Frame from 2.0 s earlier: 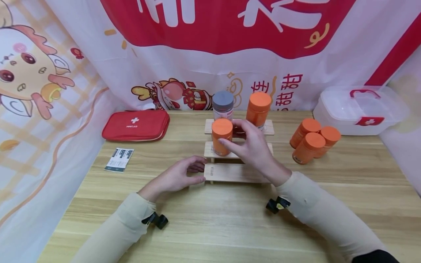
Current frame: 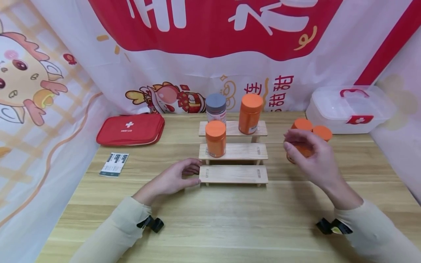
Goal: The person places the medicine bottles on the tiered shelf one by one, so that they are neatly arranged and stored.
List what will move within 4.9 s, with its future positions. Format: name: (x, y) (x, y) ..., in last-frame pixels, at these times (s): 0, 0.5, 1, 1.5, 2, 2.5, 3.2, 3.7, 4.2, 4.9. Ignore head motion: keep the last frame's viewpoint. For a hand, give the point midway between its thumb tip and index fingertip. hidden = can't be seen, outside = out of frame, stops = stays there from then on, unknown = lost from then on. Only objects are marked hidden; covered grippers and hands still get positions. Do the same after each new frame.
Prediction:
large orange medicine bottle: (322, 135) (322, 135) (322, 135) (322, 135) (319, 139) (319, 138) (321, 140) (326, 142) (339, 140) (345, 133)
right hand: (281, 139) (313, 136) (330, 133) (328, 134) (318, 135) (317, 135) (320, 137) (326, 137) (343, 132) (349, 125)

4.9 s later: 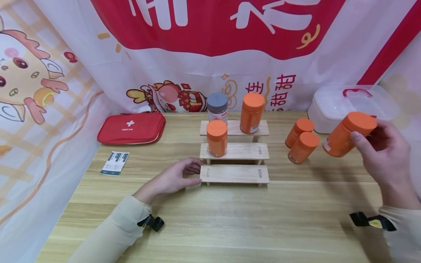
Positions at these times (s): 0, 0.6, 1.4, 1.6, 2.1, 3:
large orange medicine bottle: (349, 134) (326, 133) (289, 132) (283, 132) (264, 135) (253, 138)
right hand: (352, 125) (328, 126) (291, 126) (284, 127) (265, 129) (252, 133)

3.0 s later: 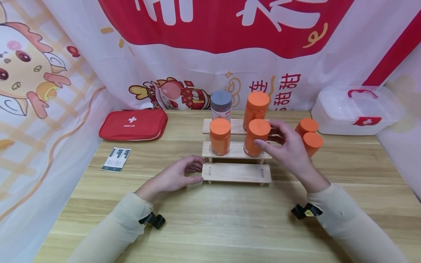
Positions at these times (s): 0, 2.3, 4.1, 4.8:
right hand: (256, 132) (316, 139) (308, 145) (309, 147)

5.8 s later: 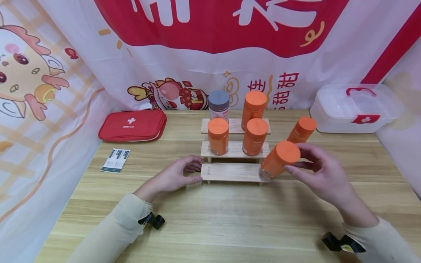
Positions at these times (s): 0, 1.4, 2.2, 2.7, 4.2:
orange medicine bottle: (280, 160) (226, 163) (219, 161) stops
right hand: (284, 157) (228, 161) (219, 159) (218, 159) (264, 160)

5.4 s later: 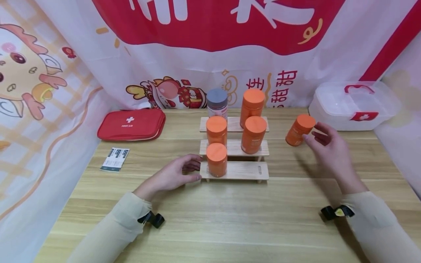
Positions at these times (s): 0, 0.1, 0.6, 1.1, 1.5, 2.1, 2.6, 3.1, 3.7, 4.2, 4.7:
orange medicine bottle: (300, 130) (300, 130) (300, 130) (300, 130) (299, 130) (300, 131) (303, 133) (303, 136) (299, 143) (285, 151) (266, 157)
right hand: (306, 127) (304, 125) (302, 123) (301, 123) (301, 124) (302, 124) (305, 126) (307, 131) (302, 137) (288, 147) (268, 152)

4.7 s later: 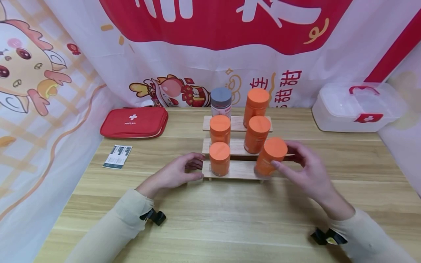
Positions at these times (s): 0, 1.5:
orange medicine bottle: (270, 157) (256, 160)
right hand: (272, 152) (255, 156)

